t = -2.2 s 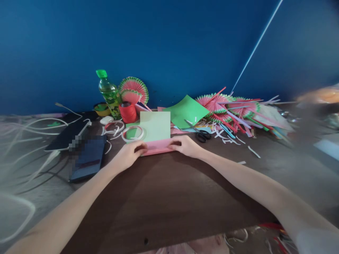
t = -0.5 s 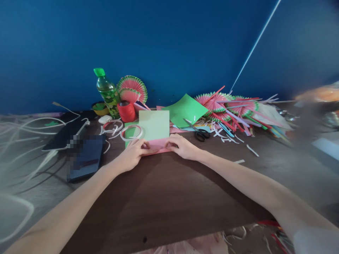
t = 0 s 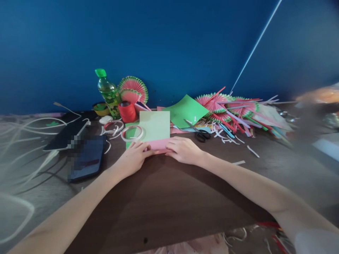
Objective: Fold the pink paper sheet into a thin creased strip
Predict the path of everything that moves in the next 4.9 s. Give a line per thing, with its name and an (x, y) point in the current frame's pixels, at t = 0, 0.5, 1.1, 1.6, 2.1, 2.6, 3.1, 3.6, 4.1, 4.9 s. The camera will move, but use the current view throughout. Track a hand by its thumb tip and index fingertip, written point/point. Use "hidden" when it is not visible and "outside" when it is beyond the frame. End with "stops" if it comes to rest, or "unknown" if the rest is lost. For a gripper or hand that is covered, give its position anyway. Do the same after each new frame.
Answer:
pink paper sheet with green edges: (158, 146) (158, 146) (159, 155) (160, 159) stops
left hand: (143, 154)/(158, 152) (149, 152)/(150, 152) (145, 143)/(145, 148) (147, 151)/(148, 152) (145, 153)/(148, 152) (143, 153)/(147, 155) (144, 157)/(150, 157) (136, 165)/(147, 162) (148, 161)/(154, 157) (152, 154)/(151, 155)
right hand: (166, 153)/(168, 152) (167, 152)/(166, 151) (169, 142)/(169, 146) (168, 148)/(168, 150) (173, 150)/(169, 152) (175, 149)/(172, 152) (176, 151)/(173, 153) (175, 157)/(172, 158) (174, 159)/(165, 151) (168, 154)/(167, 154)

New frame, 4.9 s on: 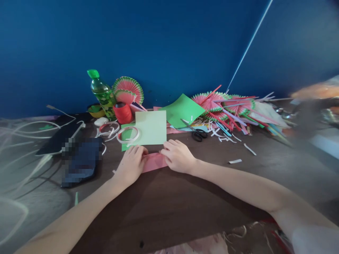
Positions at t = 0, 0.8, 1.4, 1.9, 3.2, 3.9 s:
pink paper sheet with green edges: (155, 162) (155, 158) (153, 148) (154, 150) stops
left hand: (147, 156)/(146, 157) (146, 153)/(146, 155) (142, 149)/(145, 145) (145, 155)/(145, 157) (143, 155)/(147, 155) (141, 159)/(156, 156)
right hand: (164, 155)/(163, 156) (163, 148)/(160, 149) (168, 145)/(159, 143) (163, 153)/(161, 154) (164, 148)/(164, 147) (164, 149)/(167, 150)

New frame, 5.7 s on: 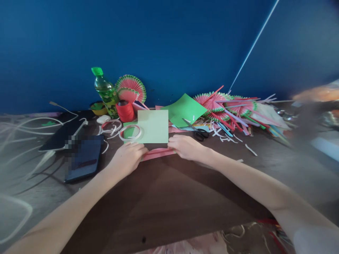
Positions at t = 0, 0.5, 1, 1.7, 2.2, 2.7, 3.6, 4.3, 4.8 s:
left hand: (141, 154)/(146, 154) (138, 161)/(146, 157) (145, 159)/(154, 152) (147, 151)/(146, 153) (150, 156)/(149, 153) (151, 154)/(149, 151) (150, 152)/(148, 156) (147, 146)/(147, 151) (147, 147)/(146, 151)
right hand: (175, 148)/(171, 151) (174, 152)/(172, 155) (174, 156)/(171, 155) (165, 151)/(168, 151) (165, 153)/(163, 151) (166, 148)/(163, 149) (169, 150)/(168, 152) (169, 144)/(166, 146) (169, 145)/(167, 146)

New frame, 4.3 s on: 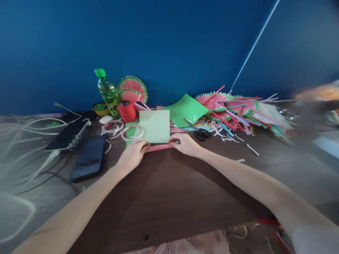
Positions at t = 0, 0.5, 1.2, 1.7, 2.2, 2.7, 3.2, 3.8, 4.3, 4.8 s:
left hand: (149, 146)/(149, 150) (149, 146)/(148, 150) (148, 147)/(154, 149) (147, 153)/(154, 151) (151, 158)/(158, 147) (147, 157)/(158, 147) (147, 159)/(155, 148) (116, 152)/(108, 139) (126, 155)/(121, 141) (119, 152)/(111, 140)
right hand: (171, 144)/(168, 145) (171, 144)/(169, 146) (171, 145)/(172, 145) (176, 149)/(174, 151) (172, 154)/(162, 144) (173, 153)/(165, 143) stops

